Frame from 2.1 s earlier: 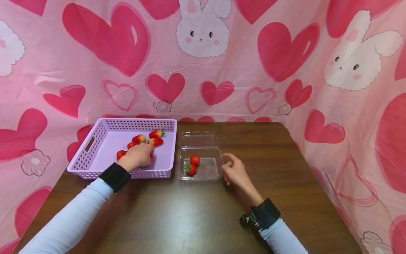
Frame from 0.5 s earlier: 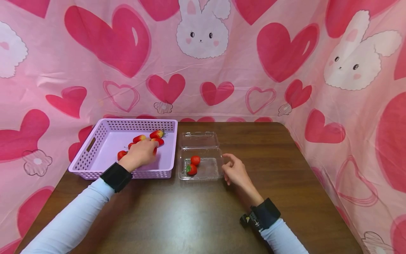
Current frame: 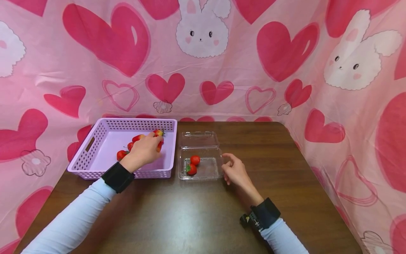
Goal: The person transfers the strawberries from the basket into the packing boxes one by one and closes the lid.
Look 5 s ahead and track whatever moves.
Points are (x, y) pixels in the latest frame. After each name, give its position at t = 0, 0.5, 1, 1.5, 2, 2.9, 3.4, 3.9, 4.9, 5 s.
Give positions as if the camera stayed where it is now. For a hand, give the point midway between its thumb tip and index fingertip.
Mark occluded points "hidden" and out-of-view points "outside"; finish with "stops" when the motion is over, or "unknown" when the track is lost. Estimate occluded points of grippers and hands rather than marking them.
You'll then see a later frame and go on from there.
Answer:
red strawberry: (159, 147) (162, 145) (166, 144) (174, 145) (181, 147) (190, 150) (194, 153) (198, 155) (203, 163) (204, 163)
left hand: (160, 147) (164, 146) (167, 144) (176, 146) (184, 149) (193, 153) (197, 156) (201, 159) (207, 166) (207, 166)

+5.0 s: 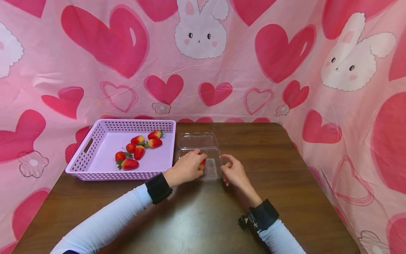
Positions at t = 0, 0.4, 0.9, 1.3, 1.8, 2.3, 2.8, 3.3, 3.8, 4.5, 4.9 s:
left hand: (205, 166) (206, 169) (206, 170) (205, 171) (205, 171) (203, 172) (204, 173) (205, 171) (206, 163) (202, 157) (199, 154)

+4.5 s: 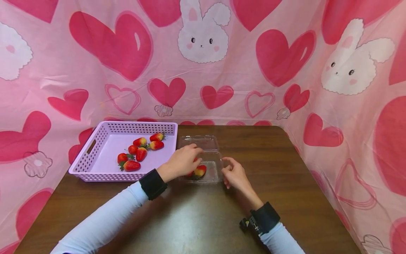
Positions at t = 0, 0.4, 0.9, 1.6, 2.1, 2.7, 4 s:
left hand: (203, 159) (201, 156) (196, 149) (179, 141) (171, 137) (164, 138) (158, 145)

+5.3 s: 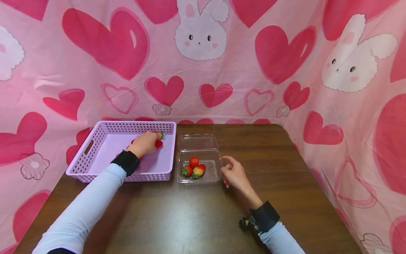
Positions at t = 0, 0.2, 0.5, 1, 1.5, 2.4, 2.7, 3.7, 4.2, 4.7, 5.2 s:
red strawberry: (158, 144) (158, 143) (159, 142) (161, 143) (164, 142) (172, 142) (174, 143) (187, 148) (194, 151) (200, 155) (204, 157)
left hand: (154, 146) (155, 145) (157, 145) (158, 146) (161, 145) (170, 144) (174, 145) (188, 152) (194, 155) (200, 159) (204, 160)

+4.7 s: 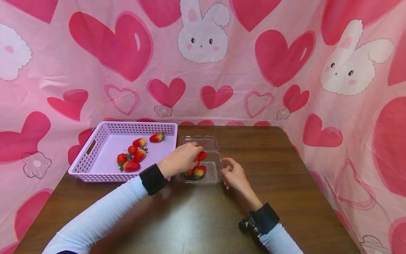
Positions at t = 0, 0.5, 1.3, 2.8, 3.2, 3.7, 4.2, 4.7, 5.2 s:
red strawberry: (200, 156) (205, 157) (208, 160) (210, 164) stops
left hand: (201, 159) (205, 161) (209, 164) (209, 165) (209, 167) (208, 168) (206, 159) (200, 153) (195, 148)

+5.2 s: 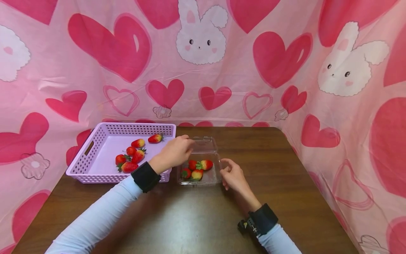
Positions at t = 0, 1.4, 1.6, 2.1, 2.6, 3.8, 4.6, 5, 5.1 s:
left hand: (193, 148) (169, 145) (166, 145) (157, 150) (151, 156) (130, 166) stops

